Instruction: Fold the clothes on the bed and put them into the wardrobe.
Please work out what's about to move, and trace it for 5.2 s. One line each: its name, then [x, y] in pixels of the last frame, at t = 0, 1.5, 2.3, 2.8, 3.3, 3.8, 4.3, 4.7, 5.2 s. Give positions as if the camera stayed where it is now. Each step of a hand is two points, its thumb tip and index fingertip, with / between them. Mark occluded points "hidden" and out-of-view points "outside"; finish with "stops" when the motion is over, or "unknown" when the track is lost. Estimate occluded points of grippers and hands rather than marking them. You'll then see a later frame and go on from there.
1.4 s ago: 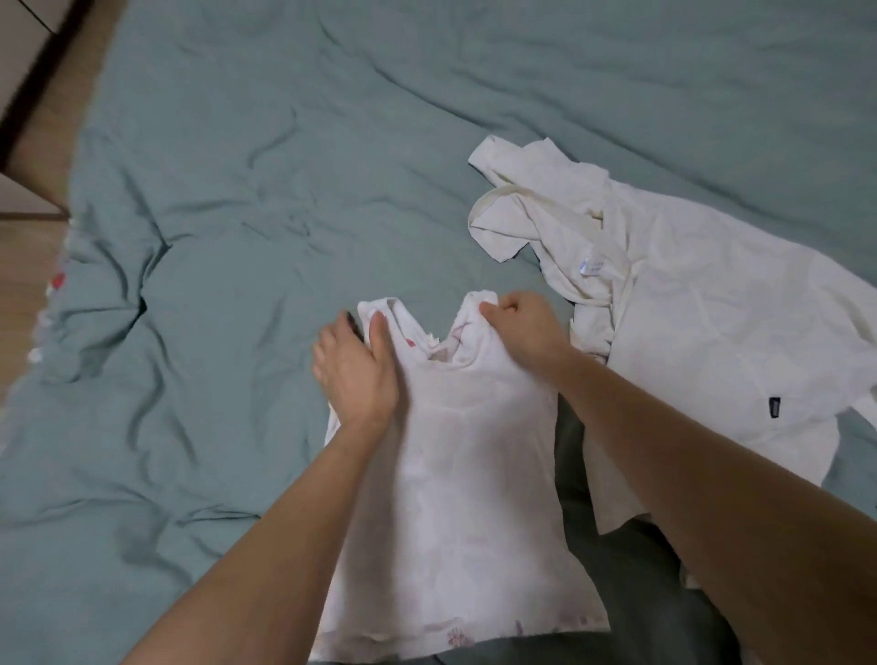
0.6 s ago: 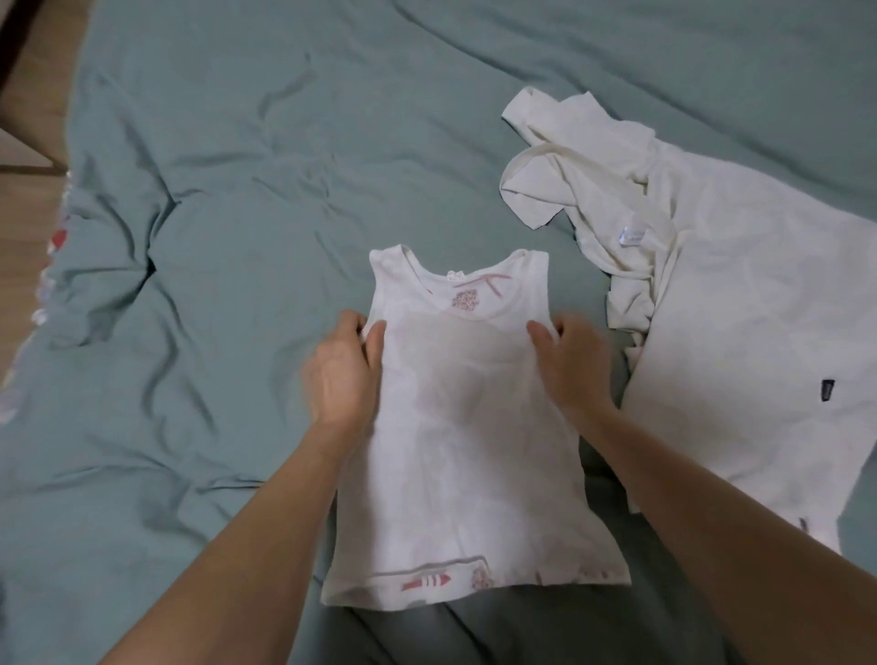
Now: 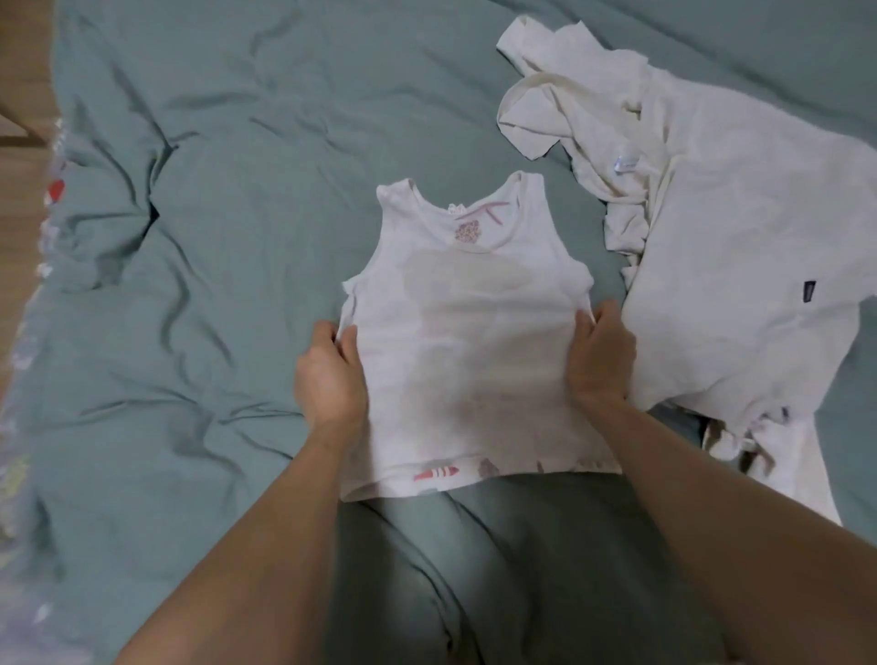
small white tank top: [469, 350] [464, 348] [473, 270] [471, 265] [421, 89] [444, 227] [415, 238] [410, 239] [419, 231]
left hand: [344, 326]/[337, 343] [423, 483]/[423, 474] [409, 196]/[407, 203] [424, 213]/[411, 204] [367, 181]/[395, 161] [407, 214]/[411, 197] [314, 178]/[315, 209] [301, 189]/[302, 213] [333, 153]/[321, 173]
right hand: [584, 310]/[588, 322] [568, 473]/[561, 476] [553, 177]/[545, 186] [538, 200]/[537, 189] [565, 143]/[560, 153] [496, 208]/[480, 185] [415, 194]/[426, 172] [426, 223]/[424, 186] [435, 209]/[432, 202]

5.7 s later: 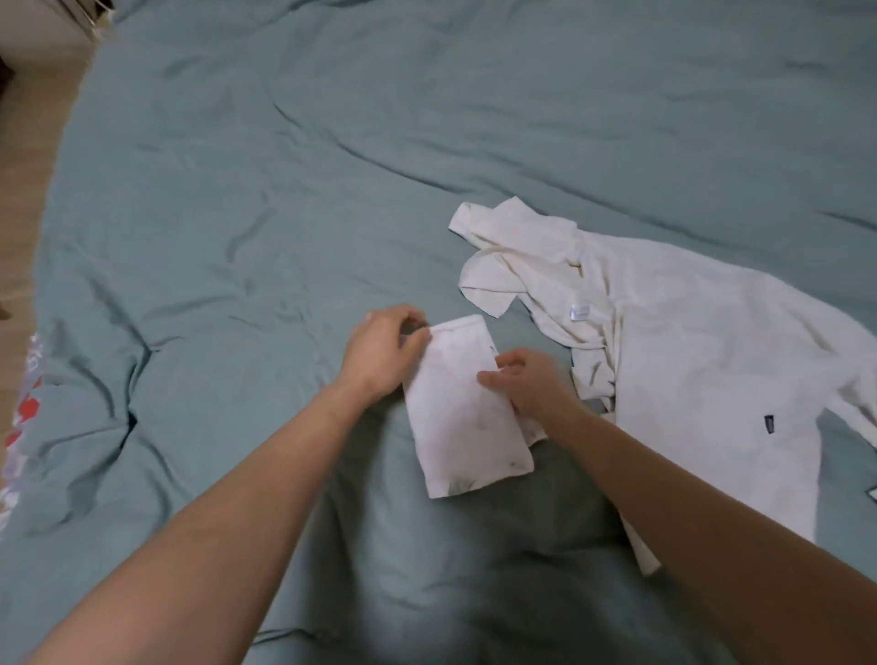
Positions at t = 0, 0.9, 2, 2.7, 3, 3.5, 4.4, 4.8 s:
small white tank top: [462, 407] [470, 394] [387, 407] [393, 411] [386, 439] outside hidden hidden
left hand: [428, 331]/[424, 328] [429, 328]/[413, 345] [310, 371]/[300, 379] [331, 395]/[313, 407] [326, 433]/[320, 437] unknown
right hand: [477, 374]/[490, 370] [462, 335]/[475, 323] [434, 399]/[462, 384] [422, 404]/[456, 370] [406, 406]/[443, 411] outside unknown

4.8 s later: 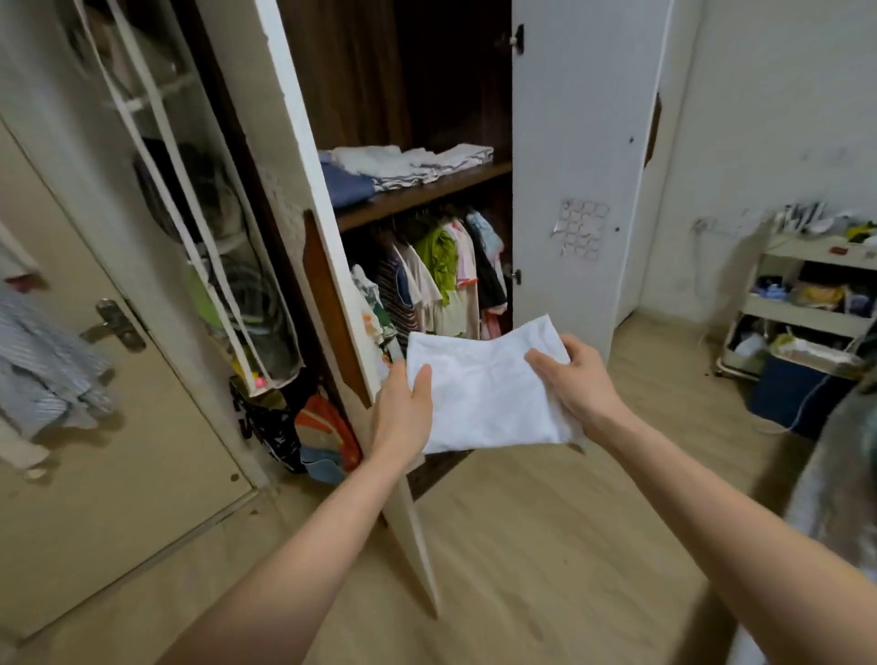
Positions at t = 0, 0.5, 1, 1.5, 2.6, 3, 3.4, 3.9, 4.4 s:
small white tank top: [489, 391] [571, 212] [500, 156] [450, 129] [449, 156] [472, 137] hidden hidden hidden
left hand: [424, 360]/[417, 358] [530, 194]/[525, 204] [473, 149]/[469, 154] [425, 125]/[420, 134] [443, 156]/[426, 160] [419, 166]/[410, 169] [464, 290]/[445, 298] outside outside
right hand: [533, 352]/[530, 348] [606, 155]/[602, 172] [526, 134]/[521, 135] [466, 108]/[464, 105] [451, 150]/[452, 152] [420, 154]/[422, 161] [439, 264]/[436, 270] [618, 555]/[600, 579] outside

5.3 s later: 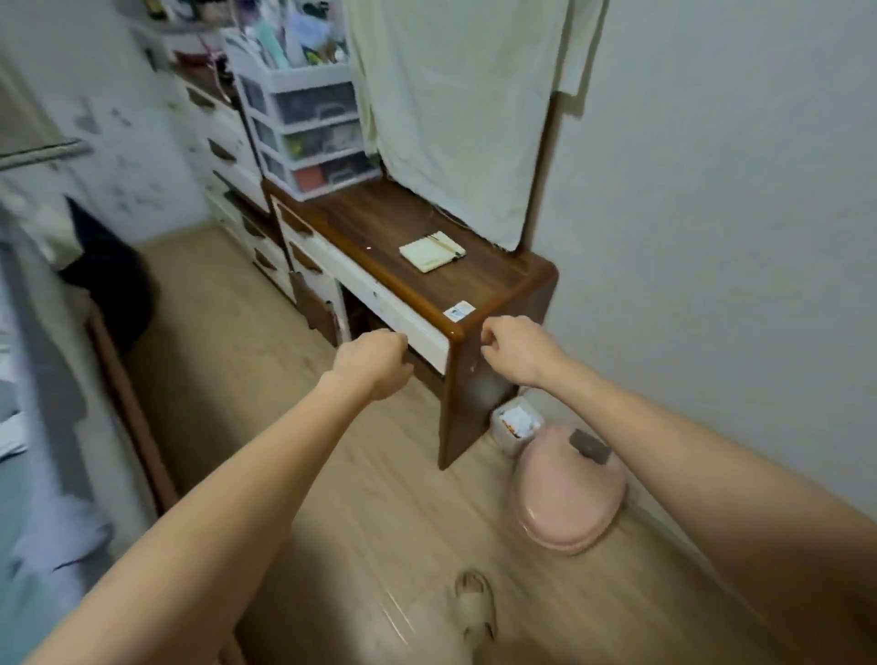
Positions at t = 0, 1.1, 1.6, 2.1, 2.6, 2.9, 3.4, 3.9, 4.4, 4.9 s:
pale pinkish-white leggings: hidden [28, 433] [28, 433] outside outside outside outside outside outside outside
left hand: [415, 359]/[406, 356] outside outside outside outside outside unknown
right hand: [487, 344]/[486, 347] outside outside outside outside outside unknown

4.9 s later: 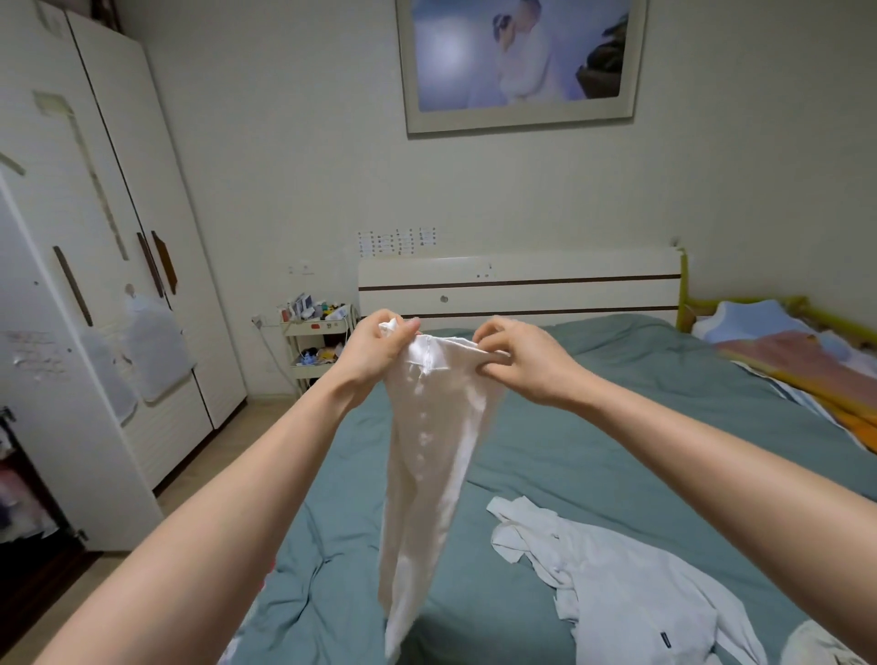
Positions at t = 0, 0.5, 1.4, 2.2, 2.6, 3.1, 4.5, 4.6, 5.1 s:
pale pinkish-white leggings: [429, 473] [428, 483] [455, 435] [462, 487] [465, 455] [463, 442] outside outside outside
left hand: [419, 317]/[409, 336] [419, 321]/[397, 339] [395, 342]/[386, 324] [463, 283]/[464, 316] [462, 344]/[451, 303] [469, 291]/[461, 286] [471, 651]/[473, 635] outside/[515, 658] outside
right hand: [475, 365]/[473, 363] [497, 345]/[494, 351] [501, 332]/[530, 323] [462, 317]/[467, 314] [460, 304]/[452, 307] [448, 415]/[453, 393] outside outside outside

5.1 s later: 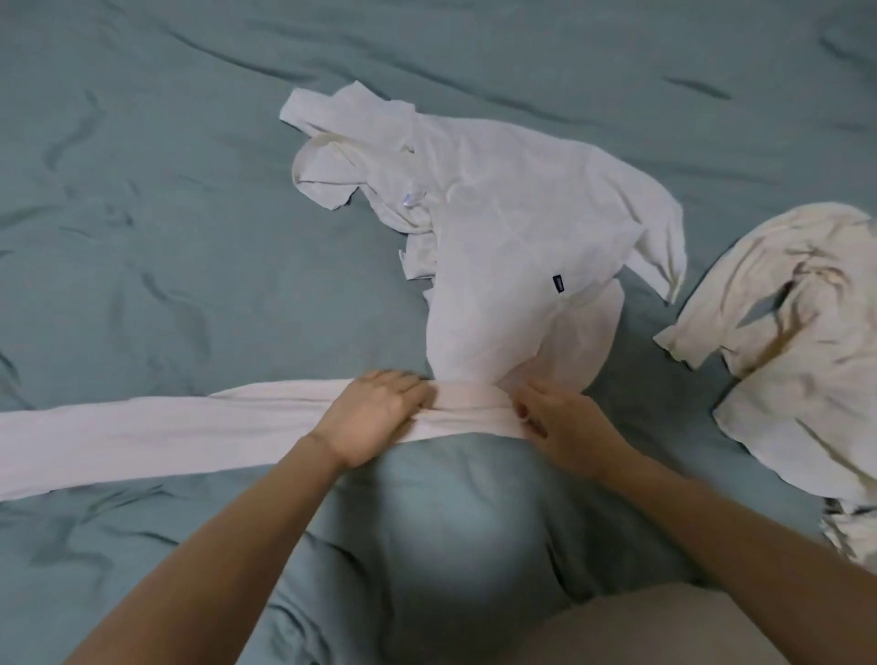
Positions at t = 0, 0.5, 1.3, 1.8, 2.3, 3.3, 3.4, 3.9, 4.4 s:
pale pinkish-white leggings: [274, 428] [253, 428] [251, 424] [252, 420] [265, 421] [327, 403] [329, 403] [289, 415] [113, 475]
left hand: [406, 430]/[422, 408] [411, 416]/[410, 411] [422, 394]/[417, 395] [467, 386]/[448, 373] [494, 368]/[485, 377] [464, 385]/[463, 347] [475, 396]/[455, 347] [342, 330]/[376, 333] outside/[17, 423]
right hand: [532, 423]/[526, 419] [489, 401]/[504, 403] [517, 361]/[515, 349] [501, 394]/[522, 369] [510, 372]/[519, 376] [588, 318]/[579, 333] [588, 317]/[578, 335] [523, 279]/[533, 311] [36, 422]/[16, 426]

